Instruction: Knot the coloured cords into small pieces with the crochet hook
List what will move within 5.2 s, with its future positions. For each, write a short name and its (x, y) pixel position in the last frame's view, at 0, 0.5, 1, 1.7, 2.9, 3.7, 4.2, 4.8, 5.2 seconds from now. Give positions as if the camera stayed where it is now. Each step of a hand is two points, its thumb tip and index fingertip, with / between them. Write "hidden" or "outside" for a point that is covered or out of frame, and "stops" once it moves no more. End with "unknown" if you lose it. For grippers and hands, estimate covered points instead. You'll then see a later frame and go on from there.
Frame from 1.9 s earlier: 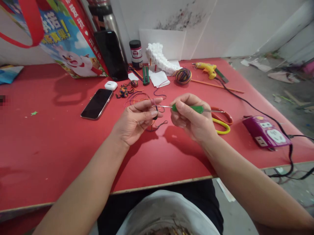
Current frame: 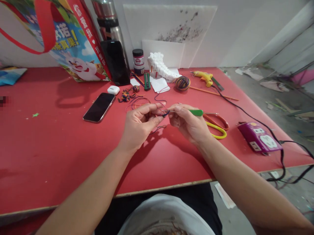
green-handled crochet hook: (190, 113) (193, 114) (194, 115) (191, 122) (195, 117) (180, 130) (186, 123) (191, 120) (192, 119)
right hand: (173, 107)/(169, 112) (173, 112)/(170, 117) (172, 113)/(167, 118) (170, 114)/(164, 116) (173, 114)/(167, 120) (164, 120)/(157, 119) (166, 116)/(162, 119) (167, 112)/(166, 118) (169, 113)/(167, 120)

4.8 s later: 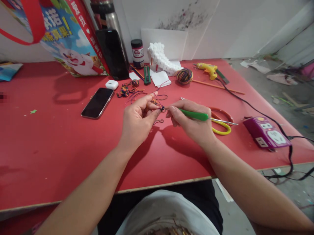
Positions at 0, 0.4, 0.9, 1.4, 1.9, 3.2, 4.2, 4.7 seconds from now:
green-handled crochet hook: (193, 115) (195, 114) (191, 117) (195, 113) (199, 112) (201, 112) (191, 121) (194, 119)
left hand: (165, 109)/(162, 94) (164, 109)/(162, 94) (169, 111)/(164, 95) (169, 115)/(165, 99) stops
right hand: (168, 107)/(166, 114) (170, 108)/(168, 116) (167, 112)/(159, 108) (170, 109)/(162, 111) (173, 106)/(166, 109) (175, 108)/(166, 112) (168, 114)/(159, 115) (168, 111)/(163, 112)

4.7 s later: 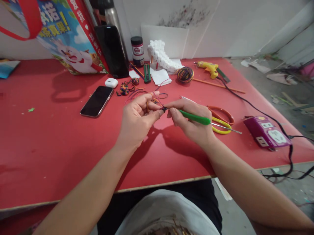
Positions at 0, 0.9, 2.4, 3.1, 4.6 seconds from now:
green-handled crochet hook: (195, 117) (197, 112) (200, 110) (187, 123) (204, 109)
coloured cord with dark crocheted end: (163, 109) (161, 108) (162, 107) (164, 108) (171, 123)
left hand: (167, 112)/(161, 94) (163, 111)/(160, 91) (164, 108)/(161, 92) (171, 111)/(161, 91) (174, 127)/(179, 102)
right hand: (169, 109)/(163, 110) (178, 108)/(168, 106) (183, 100)/(175, 108) (170, 114)/(162, 108) (192, 93)/(184, 115)

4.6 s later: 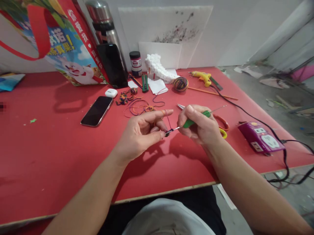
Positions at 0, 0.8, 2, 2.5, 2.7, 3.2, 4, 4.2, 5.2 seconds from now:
green-handled crochet hook: (197, 119) (199, 118) (181, 138) (182, 135) (176, 137) (171, 140) (197, 118) (196, 117) (194, 117)
coloured cord with dark crocheted end: (168, 133) (166, 130) (159, 125) (158, 120) (156, 120) (157, 119) (164, 126) (165, 128) (163, 127)
left hand: (171, 136)/(174, 113) (168, 131)/(170, 110) (160, 125)/(158, 110) (161, 120)/(154, 105) (157, 121)/(156, 110) (158, 119)/(155, 101) (165, 129)/(172, 106) (168, 130)/(173, 106) (165, 127)/(170, 104)
right hand: (185, 105)/(179, 124) (185, 104)/(180, 120) (164, 126)/(170, 138) (162, 127)/(160, 128) (158, 134)/(156, 128) (156, 131)/(156, 128) (179, 106)/(180, 120) (181, 104)/(182, 119) (177, 103)/(179, 119)

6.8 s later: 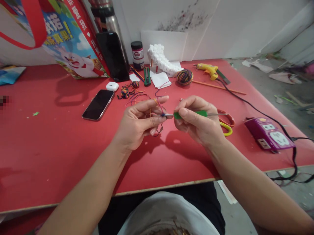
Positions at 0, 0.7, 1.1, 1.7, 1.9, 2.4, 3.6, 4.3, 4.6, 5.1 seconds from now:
green-handled crochet hook: (190, 114) (188, 112) (186, 111) (176, 113) (174, 113) (175, 121) (164, 112) (158, 143) (159, 141) (159, 140)
coloured cord with dark crocheted end: (164, 116) (162, 111) (162, 110) (155, 110) (155, 111) (152, 112) (150, 112) stops
small knotted multicoloured cord pieces: (127, 91) (127, 91) (127, 91) (127, 91) (127, 91) (127, 91) (127, 91) (120, 100) (125, 96) (124, 96)
left hand: (170, 120)/(168, 99) (167, 115)/(164, 99) (165, 113)/(160, 94) (160, 109)/(153, 97) (159, 111)/(153, 100) (155, 113)/(152, 98) (152, 106)/(150, 96) (154, 118)/(161, 105) stops
right hand: (178, 109)/(179, 112) (177, 104)/(175, 107) (175, 106)/(171, 109) (168, 105)/(164, 110) (166, 107)/(162, 111) (159, 117)/(157, 115) (154, 119)/(152, 108) (123, 99)/(121, 100) (130, 93)/(128, 92) (128, 85)/(126, 88)

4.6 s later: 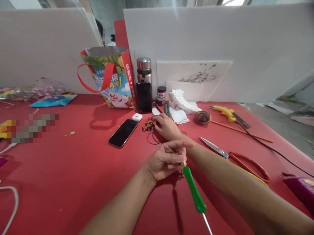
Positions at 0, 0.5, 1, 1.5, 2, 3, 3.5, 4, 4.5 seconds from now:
small knotted multicoloured cord pieces: (149, 125) (149, 124) (147, 128) (154, 120) (147, 122) (151, 122) (149, 125) stops
right hand: (155, 123)/(152, 121) (155, 117)/(151, 118) (147, 130)/(145, 125) (157, 112)/(155, 115) (151, 124)/(147, 122) (159, 114)/(155, 112) (158, 127)/(153, 126) (160, 114)/(155, 112) (152, 126)/(148, 127)

